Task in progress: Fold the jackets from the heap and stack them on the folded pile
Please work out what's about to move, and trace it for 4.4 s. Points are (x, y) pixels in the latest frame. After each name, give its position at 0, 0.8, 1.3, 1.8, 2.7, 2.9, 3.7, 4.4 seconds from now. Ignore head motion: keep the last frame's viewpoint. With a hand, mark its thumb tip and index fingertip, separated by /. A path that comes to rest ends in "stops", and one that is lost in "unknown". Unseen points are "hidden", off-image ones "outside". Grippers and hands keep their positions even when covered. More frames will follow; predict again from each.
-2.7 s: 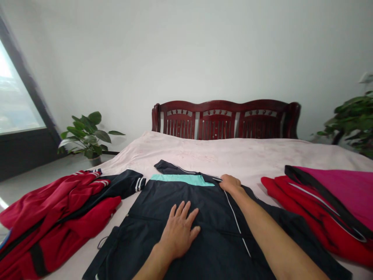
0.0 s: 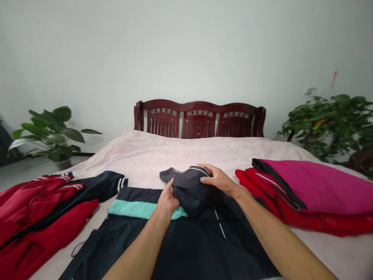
navy jacket with white piping: (186, 229) (186, 230) (186, 232) (181, 233) (181, 237) (181, 236) stops
right hand: (200, 180)/(196, 171) (211, 182)/(218, 196) (213, 181)/(216, 186) (210, 219)/(203, 217) (225, 191)/(224, 194) (225, 186)/(228, 193) (237, 195)/(229, 183) (224, 190)/(221, 188)

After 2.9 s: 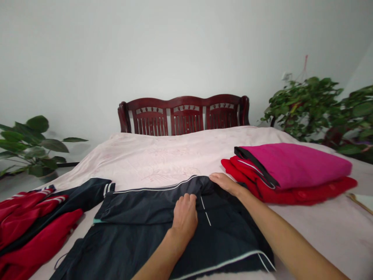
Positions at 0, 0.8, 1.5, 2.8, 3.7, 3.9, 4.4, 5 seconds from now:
navy jacket with white piping: (169, 229) (173, 226) (173, 227) (171, 232) (168, 232) (170, 232) (180, 228) (179, 240)
left hand: (191, 210)/(196, 202) (204, 201)/(204, 188) (201, 206)/(201, 190) (205, 210)/(204, 194) (205, 208)/(203, 192) (194, 205)/(200, 200) (122, 221)/(127, 205) (69, 250)/(73, 247)
right hand: (209, 176)/(213, 183) (223, 183)/(215, 173) (210, 180)/(208, 178) (209, 184)/(204, 181) (210, 180)/(210, 180) (198, 190)/(194, 184) (177, 220)/(176, 203) (206, 221)/(207, 206)

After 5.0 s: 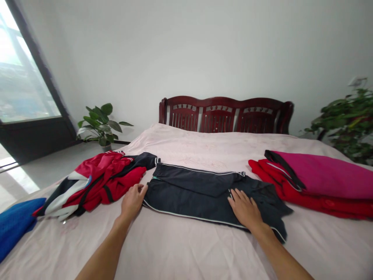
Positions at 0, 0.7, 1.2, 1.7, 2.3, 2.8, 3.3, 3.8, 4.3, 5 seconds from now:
left hand: (146, 185)/(144, 186) (147, 186)/(145, 188) (156, 189)/(157, 181) (173, 201)/(175, 190) (168, 199)/(168, 188) (165, 197)/(165, 188) (165, 196)/(166, 189) (165, 196)/(166, 188) (164, 198)/(167, 188) (165, 199)/(168, 190)
right hand: (230, 199)/(232, 190) (233, 198)/(232, 191) (233, 198)/(233, 191) (220, 200)/(218, 190) (235, 214)/(234, 201) (245, 213)/(243, 203) stops

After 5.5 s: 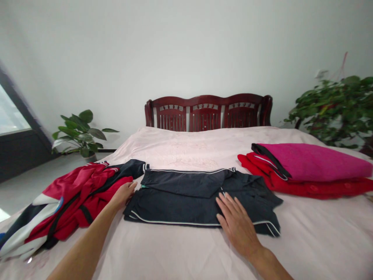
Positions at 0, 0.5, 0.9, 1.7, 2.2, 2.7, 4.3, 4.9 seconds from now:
navy jacket with white piping: (199, 198) (201, 197) (204, 195) (223, 198) (225, 197) (227, 199) (217, 211) (217, 211)
left hand: (142, 182)/(139, 188) (151, 179)/(149, 184) (156, 171)/(154, 171) (189, 182)/(188, 174) (216, 210)/(211, 191) (216, 215)/(212, 197) (227, 218)/(224, 199) (237, 247)/(232, 218)
right hand: (219, 213)/(216, 198) (183, 210)/(181, 195) (176, 182)/(175, 177) (203, 181)/(201, 174) (223, 186)/(218, 178) (202, 178)/(205, 170) (237, 207)/(228, 205) (209, 189)/(207, 178)

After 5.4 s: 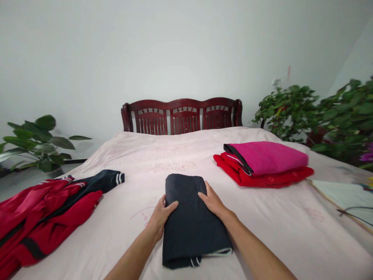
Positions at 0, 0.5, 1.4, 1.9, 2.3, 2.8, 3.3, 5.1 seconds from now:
navy jacket with white piping: (191, 219) (193, 218) (258, 140) (270, 146) (271, 147) (250, 149) stops
red, white and navy jacket: hidden hidden hidden hidden hidden hidden outside (101, 185)
left hand: (179, 200)/(174, 194) (181, 203)/(181, 187) (182, 220)/(182, 213) unknown
right hand: (199, 192)/(204, 180) (211, 195)/(201, 193) (269, 139)/(262, 135) (271, 152)/(281, 154) (278, 151)/(287, 152) (247, 156)/(249, 150) (213, 191)/(213, 184) (209, 197)/(208, 192)

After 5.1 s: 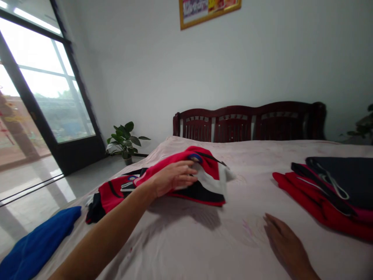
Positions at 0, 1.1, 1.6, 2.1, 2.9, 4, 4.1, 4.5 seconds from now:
red, white and navy jacket: (178, 175) (198, 209) (199, 193) (201, 195) (202, 204) (205, 206) (204, 206) (199, 205)
left hand: (187, 165)/(192, 164) (177, 182)/(176, 181) (163, 153)/(159, 147) (177, 192)/(174, 187) (157, 199)/(158, 202) (184, 196)/(183, 196) (184, 197)/(184, 197) (180, 175)/(179, 178)
right hand: (268, 221)/(265, 215) (248, 207)/(251, 210) (272, 178)/(272, 172) (270, 214)/(258, 205) (278, 223)/(275, 231) (256, 182)/(253, 181) (250, 181)/(249, 179) (223, 196)/(220, 197)

